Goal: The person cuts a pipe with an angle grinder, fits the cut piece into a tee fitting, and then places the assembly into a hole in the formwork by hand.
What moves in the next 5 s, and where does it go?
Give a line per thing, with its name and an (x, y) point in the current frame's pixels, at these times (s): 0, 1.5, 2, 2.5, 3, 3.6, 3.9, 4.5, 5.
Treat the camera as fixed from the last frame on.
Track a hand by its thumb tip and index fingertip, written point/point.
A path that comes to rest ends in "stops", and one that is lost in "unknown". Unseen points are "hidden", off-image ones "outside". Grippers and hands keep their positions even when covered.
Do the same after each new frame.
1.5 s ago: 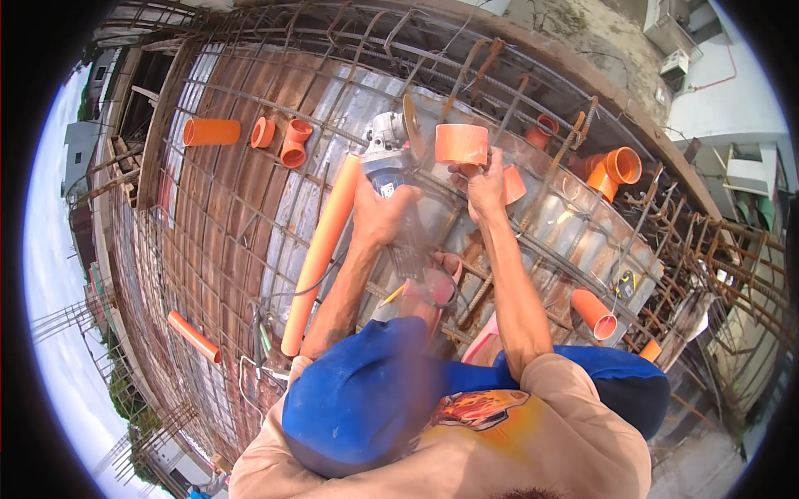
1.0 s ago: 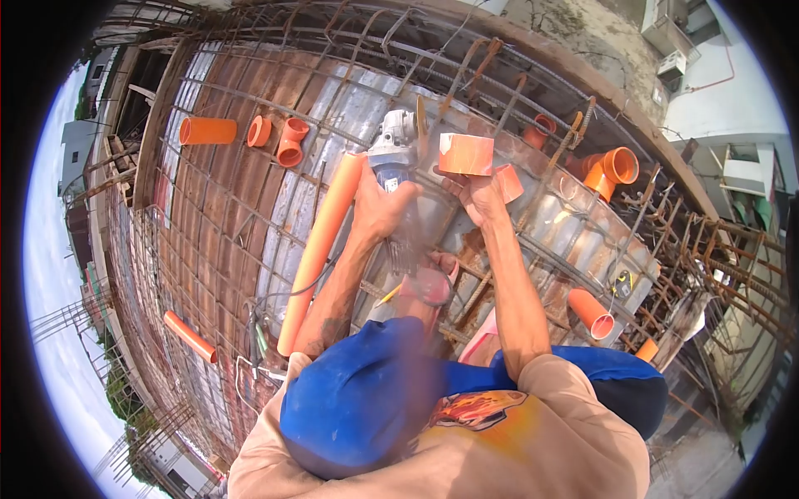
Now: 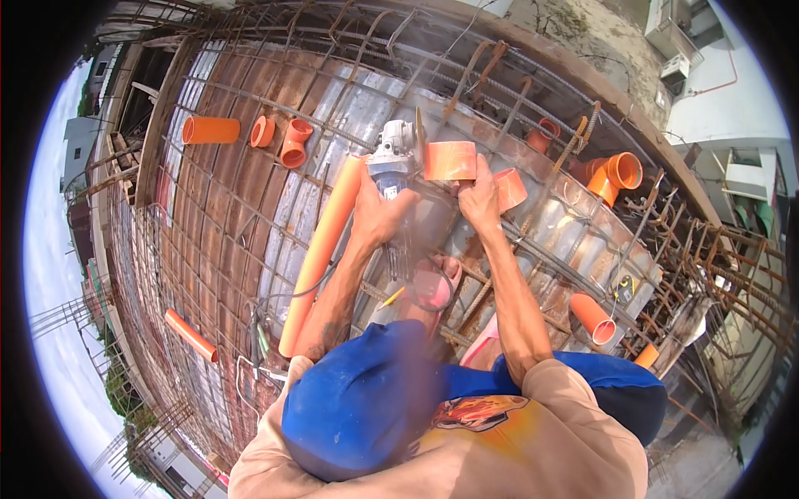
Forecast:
angle grinder: (392, 187) (407, 183) (398, 183) (395, 184) (402, 184) (409, 185) (401, 180) (393, 184) (394, 184)
short orange pipe piece: (449, 161) (474, 161) (462, 160) (456, 155) (485, 150) (475, 159) (464, 161) (452, 159) (452, 156)
left hand: (413, 194)/(383, 164) (430, 194)/(409, 166) (421, 190)/(400, 162) (417, 194)/(392, 164) (426, 193)/(402, 166) (433, 194)/(405, 163) (422, 189)/(396, 162) (417, 194)/(389, 163) (416, 193)/(386, 161)
right hand: (462, 177)/(468, 160) (474, 164)/(473, 153) (462, 164)/(469, 150) (478, 168)/(477, 160) (493, 154)/(502, 153) (468, 160)/(464, 152) (460, 165)/(457, 158) (465, 172)/(463, 157) (473, 173)/(475, 160)

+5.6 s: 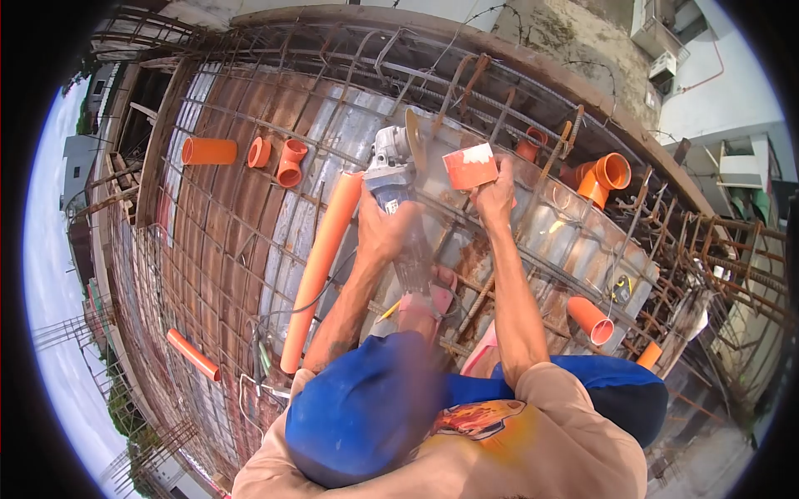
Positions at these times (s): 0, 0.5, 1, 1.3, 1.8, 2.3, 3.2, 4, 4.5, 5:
short orange pipe piece: (471, 167) (469, 171) (459, 181) (459, 180) (454, 177) (452, 173) (446, 169) (453, 174) (466, 181) (467, 183)
left hand: (413, 205)/(393, 180) (415, 205)/(398, 182) (413, 206)/(395, 176) (413, 206)/(396, 176) (413, 202)/(392, 172) (413, 204)/(389, 177) (414, 204)/(370, 180) (416, 198)/(383, 177) (410, 208)/(397, 175) (414, 209)/(394, 170)
right hand: (479, 163)/(483, 160) (464, 172)/(466, 159) (452, 177)/(453, 159) (451, 177)/(452, 158) (447, 175)/(454, 155) (452, 172)/(462, 162) (461, 172)/(469, 167) (451, 174)/(468, 165) (455, 175)/(458, 159) (461, 182)/(452, 167)

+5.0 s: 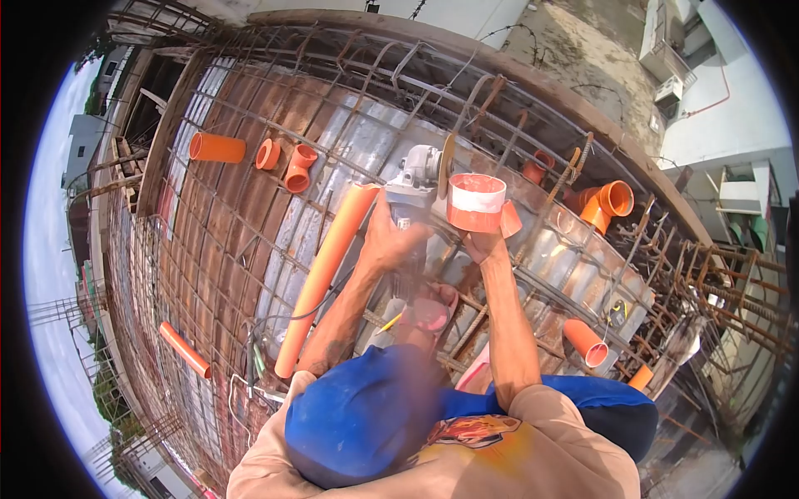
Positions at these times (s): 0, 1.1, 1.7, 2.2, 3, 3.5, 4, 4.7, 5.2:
angle grinder: (406, 213) (389, 210) (293, 249) (271, 245) (275, 232) stops
short orange pipe piece: (476, 203) (438, 197) (447, 187) stops
large orange tee fitting: (605, 205) (605, 205) (605, 205) (605, 205) (605, 205) (605, 205) (602, 206) (605, 199) (640, 197)
left hand: (426, 228)/(408, 187) (397, 219)/(367, 189) (295, 240)/(269, 228) (286, 235)/(238, 243) (288, 232)/(255, 233) (422, 276)/(398, 244) (435, 289)/(412, 264) (437, 244)/(428, 199) (461, 210)/(462, 169)
right hand: (472, 204)/(463, 188) (446, 199)/(454, 186) (331, 276)/(319, 288) (301, 304)/(306, 273) (638, 149)/(642, 138) (623, 207)/(655, 200) (598, 195)/(631, 189) (609, 190)/(636, 188) (659, 200)/(680, 197)

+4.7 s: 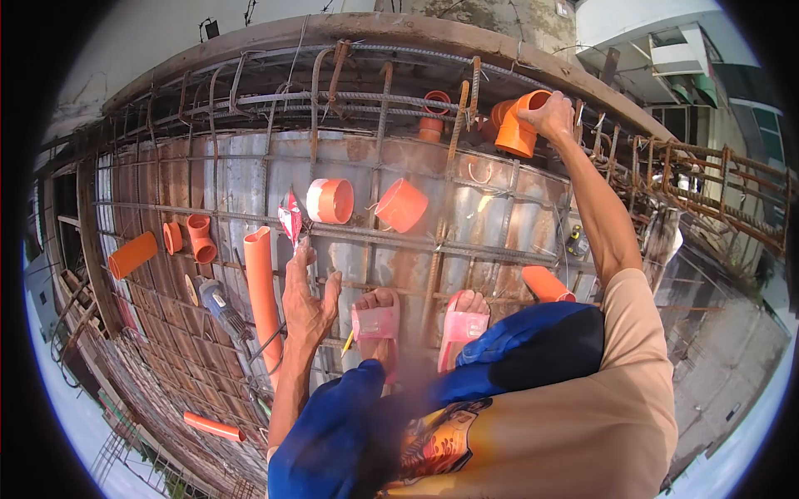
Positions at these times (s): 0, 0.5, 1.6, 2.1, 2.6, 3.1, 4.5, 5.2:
short orange pipe piece: (331, 201) (334, 202) outside outside (360, 6) outside (475, 234) (520, 229)
large orange tee fitting: (522, 122) (561, 118) outside outside outside outside (478, 81) (512, 63)
left hand: (335, 278)/(304, 239) (347, 225)/(325, 185) unknown
right hand: (521, 113)/(555, 99) (586, 122)/(615, 105) (733, 126)/(656, 81) (682, 114)/(624, 71) (703, 131)/(637, 64) (693, 166)/(636, 77) (669, 134)/(607, 68) (627, 258)/(623, 234)

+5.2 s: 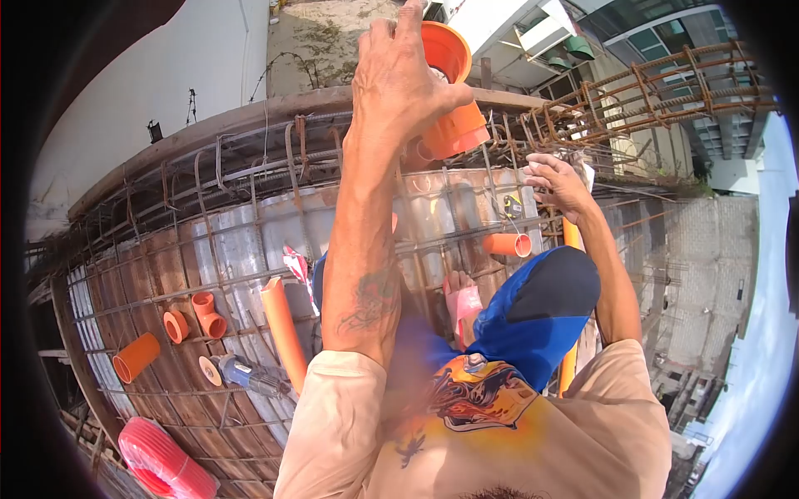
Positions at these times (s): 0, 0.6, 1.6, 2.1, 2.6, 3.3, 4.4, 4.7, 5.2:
short orange pipe piece: (466, 142) (416, 165) (493, 134) hidden hidden (468, 152) (462, 151) stops
large orange tee fitting: (447, 90) (376, 119) (488, 117) (469, 133) (464, 139) (463, 136) (454, 132) (457, 129) (454, 125)
left hand: (456, 77)/(436, 14) (445, 117)/(414, 53) (464, 121)/(476, 89) (449, 134)/(469, 113) (448, 141)/(462, 117) (447, 143)/(456, 113) (450, 144)/(439, 115) (451, 143)/(440, 114) (456, 142)/(437, 116)
right hand: (532, 168)/(526, 162) (506, 140)/(501, 134) (480, 208)/(476, 205) (507, 221)/(502, 214) (511, 222)/(505, 217) (508, 228)/(502, 224) (493, 154)/(491, 156) (470, 127)/(470, 132) (456, 137)/(453, 146)

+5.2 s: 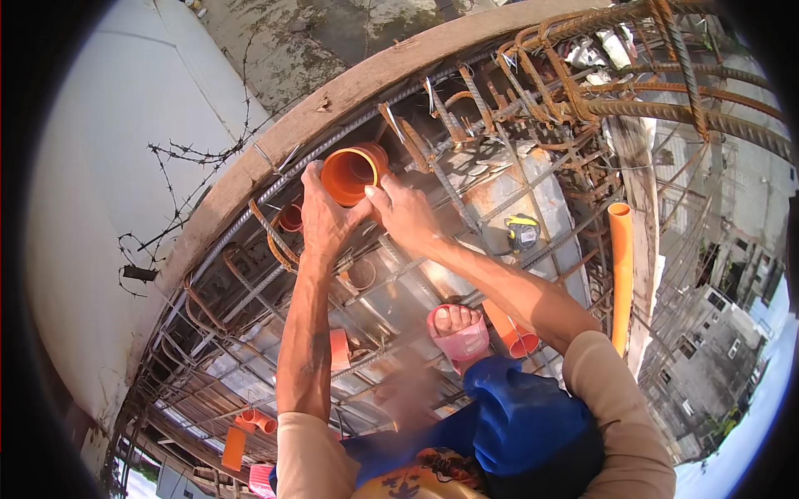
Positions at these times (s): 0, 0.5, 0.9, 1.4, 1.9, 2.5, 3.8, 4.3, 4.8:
large orange tee fitting: (355, 173) (360, 175) (367, 173) (362, 185) (358, 188) (362, 189) (361, 180) (368, 195) (373, 201)
left hand: (376, 196)/(324, 162) (377, 189)/(326, 151) (388, 188)/(333, 147) (314, 202)/(309, 195) (326, 199)/(315, 185) (335, 172)/(317, 162) (328, 161)/(345, 163) (329, 164)/(347, 162) (334, 164)/(344, 166)
right hand: (372, 187)/(382, 186) (383, 174)/(385, 181) (390, 173)/(394, 174) (392, 162)/(396, 150) (366, 203)/(328, 162) (363, 192)/(332, 155) (352, 136)/(366, 143) (349, 145)/(357, 148) (345, 151)/(355, 148)

